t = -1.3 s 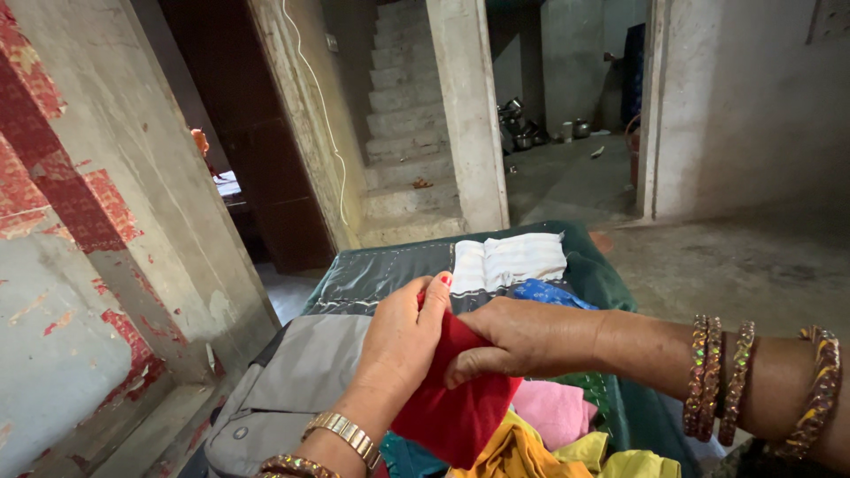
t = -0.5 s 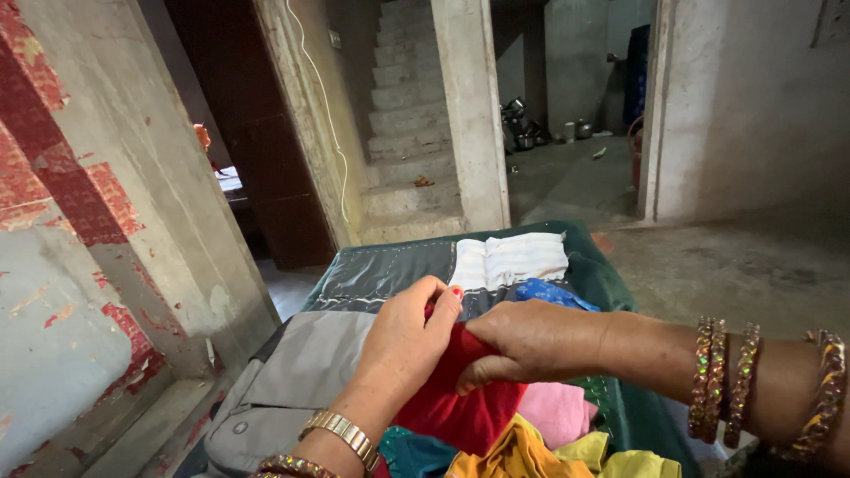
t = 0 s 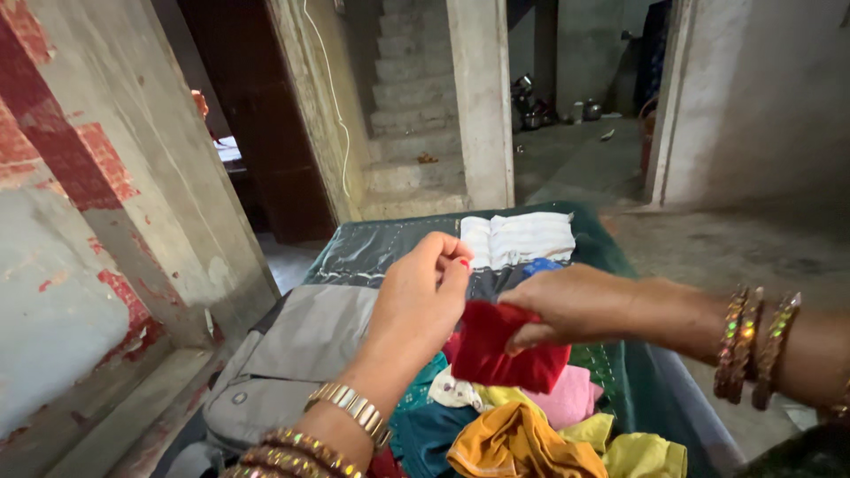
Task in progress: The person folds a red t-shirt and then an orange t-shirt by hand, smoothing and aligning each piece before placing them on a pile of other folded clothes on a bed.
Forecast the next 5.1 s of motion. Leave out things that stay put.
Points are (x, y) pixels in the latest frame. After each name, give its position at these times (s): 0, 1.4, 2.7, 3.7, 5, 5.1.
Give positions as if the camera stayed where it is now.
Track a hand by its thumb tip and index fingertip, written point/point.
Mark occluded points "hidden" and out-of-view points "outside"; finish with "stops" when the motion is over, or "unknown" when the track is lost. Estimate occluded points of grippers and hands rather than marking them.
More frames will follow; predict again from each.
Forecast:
red t-shirt: (507, 349) (514, 314) (458, 327) (395, 273) (565, 350) (565, 350)
left hand: (461, 264)/(460, 261) (478, 260)/(486, 259) (411, 304)/(414, 291) (325, 292)/(330, 290) (399, 383)/(408, 396) (430, 387)/(440, 397)
right hand: (515, 358)/(515, 328) (532, 329)/(513, 318) (466, 279)/(462, 269) (389, 234)/(392, 226) outside/(426, 424) (460, 454)/(443, 417)

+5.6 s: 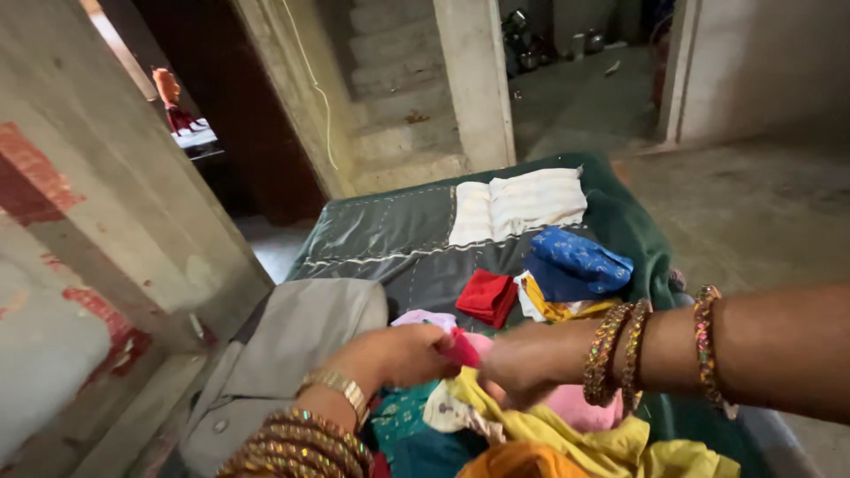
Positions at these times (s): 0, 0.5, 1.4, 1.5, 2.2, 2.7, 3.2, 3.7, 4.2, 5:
orange t-shirt: (521, 463) (519, 416) (468, 286) (480, 286) (424, 373) (483, 349) (455, 349) (468, 334) (460, 327) (495, 383)
left hand: (458, 377)/(460, 370) (458, 342)/(450, 292) (425, 319)/(414, 311) (424, 302)/(415, 302) (406, 268)/(414, 272) (419, 297)/(428, 305) (424, 288)/(427, 304) (388, 339)/(371, 337) (359, 309)/(342, 300) (437, 306)/(436, 287)
right hand: (515, 408)/(509, 399) (489, 350)/(496, 357) (474, 173)/(472, 151) (480, 190)/(484, 170) (450, 332)/(421, 293) (456, 247)/(450, 249) (475, 201)/(472, 202) (513, 190)/(508, 193) (538, 182)/(530, 187) (448, 256)/(444, 248)

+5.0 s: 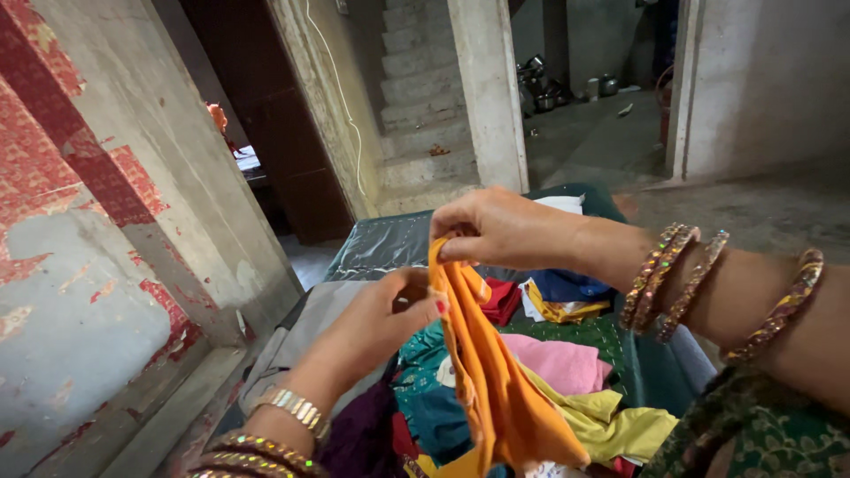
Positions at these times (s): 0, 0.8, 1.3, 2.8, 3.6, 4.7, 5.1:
orange t-shirt: (494, 378) (452, 379) (465, 357) (475, 358) (507, 366) (486, 359) (485, 350)
left hand: (437, 304)/(436, 286) (412, 248)/(413, 269) (433, 276)/(427, 279) (439, 280)/(441, 274) (469, 267)/(467, 254) (435, 272)/(440, 279) (445, 254)/(460, 269)
right hand: (446, 255)/(442, 247) (430, 271)/(430, 273) (441, 239)/(433, 245) (461, 247)/(442, 243) (458, 269)/(460, 244) (471, 280)/(472, 258) (483, 279)/(467, 253)

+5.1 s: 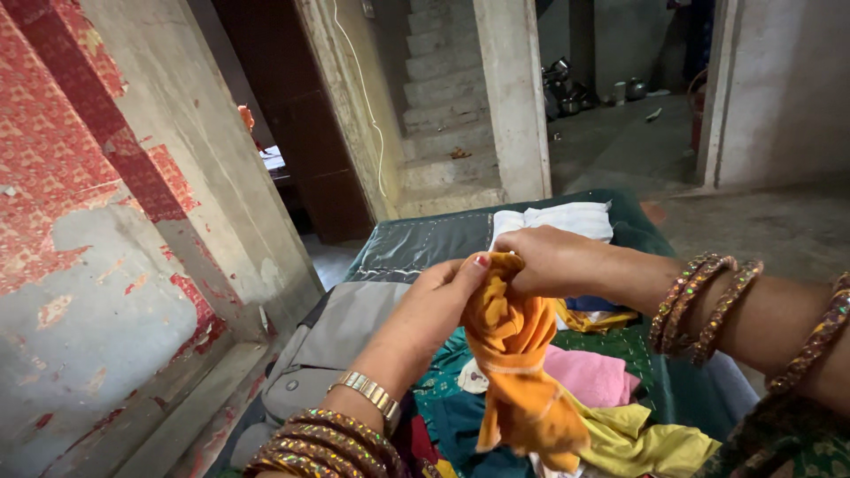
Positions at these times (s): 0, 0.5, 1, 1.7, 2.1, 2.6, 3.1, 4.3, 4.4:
orange t-shirt: (518, 358) (490, 379) hidden hidden (539, 345) (482, 363) (473, 363) (480, 324) (480, 318)
left hand: (482, 261)/(494, 276) (497, 263)/(485, 280) (534, 291)/(514, 294) (551, 276)/(530, 283) (524, 293)/(505, 303) (436, 227)/(448, 230) (452, 263)/(464, 252) (399, 338)/(395, 352) (410, 323)/(415, 322)
right hand: (516, 287)/(500, 261) (507, 301)/(499, 281) (537, 320)/(528, 305) (532, 338)/(529, 317) (532, 324)/(529, 289) (464, 253)/(452, 259) (467, 290)/(455, 286) (544, 147)/(548, 140) (532, 162)/(549, 135)

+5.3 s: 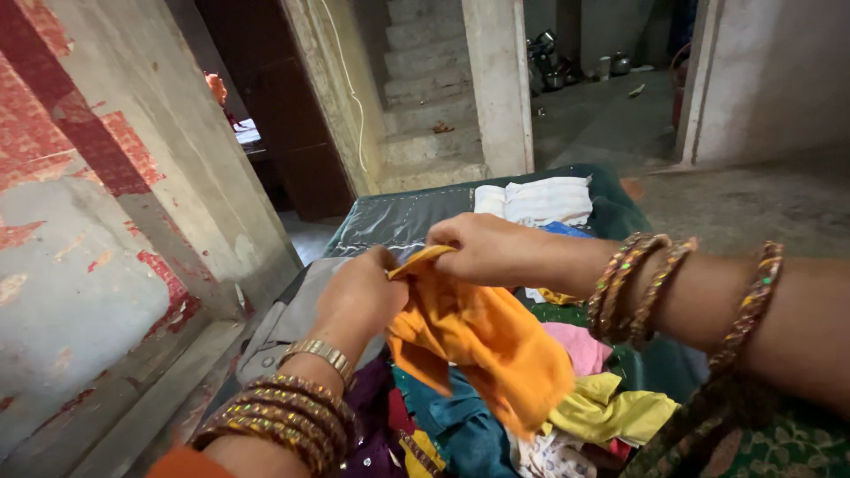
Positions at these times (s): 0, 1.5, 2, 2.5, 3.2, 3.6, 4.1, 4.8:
orange t-shirt: (475, 335) (455, 357) (456, 344) (459, 309) (482, 330) (450, 311) (445, 316) (436, 298)
left hand: (399, 287)/(392, 271) (378, 286)/(369, 279) (393, 242)/(404, 229) (423, 257)/(428, 253) (438, 247)/(462, 250) (404, 198)/(434, 197) (398, 215)/(422, 216) (390, 207)/(411, 218)
right hand: (442, 263)/(437, 259) (407, 269)/(402, 278) (429, 267)/(435, 259) (463, 227)/(435, 223) (464, 243)/(469, 223) (464, 243)/(458, 224) (427, 208)/(419, 222) (471, 155)/(471, 164)

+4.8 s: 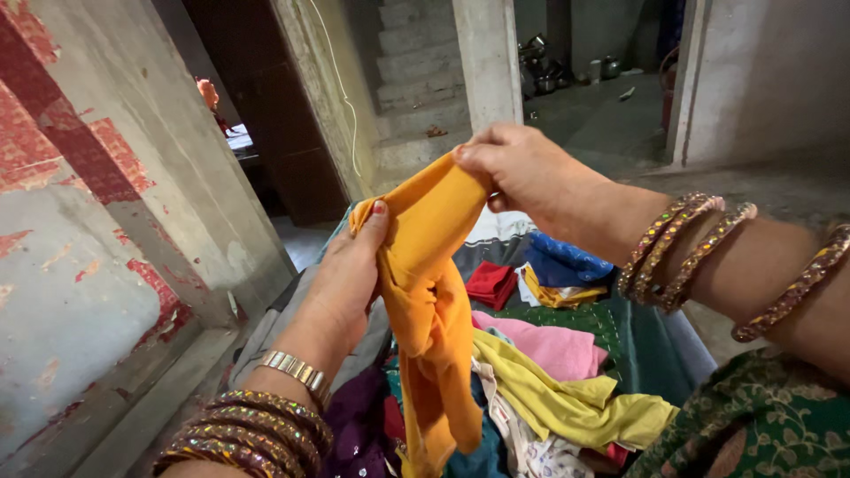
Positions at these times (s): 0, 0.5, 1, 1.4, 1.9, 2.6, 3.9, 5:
orange t-shirt: (428, 299) (438, 331) (446, 335) (440, 338) (419, 313) (500, 255) (467, 274) (460, 255)
left hand: (379, 207)/(401, 218) (381, 203)/(422, 222) (462, 307)/(456, 306) (414, 247)/(421, 262) (410, 230)/(421, 245) (497, 212)/(514, 235) (393, 220)/(412, 214) (375, 205)/(397, 203)
right hand: (461, 154)/(460, 163) (423, 259)/(422, 242) (442, 181)/(439, 200) (405, 208)/(406, 208) (420, 263)/(412, 273) (468, 209)/(456, 216) (410, 246)/(396, 255) (439, 257)/(424, 245)

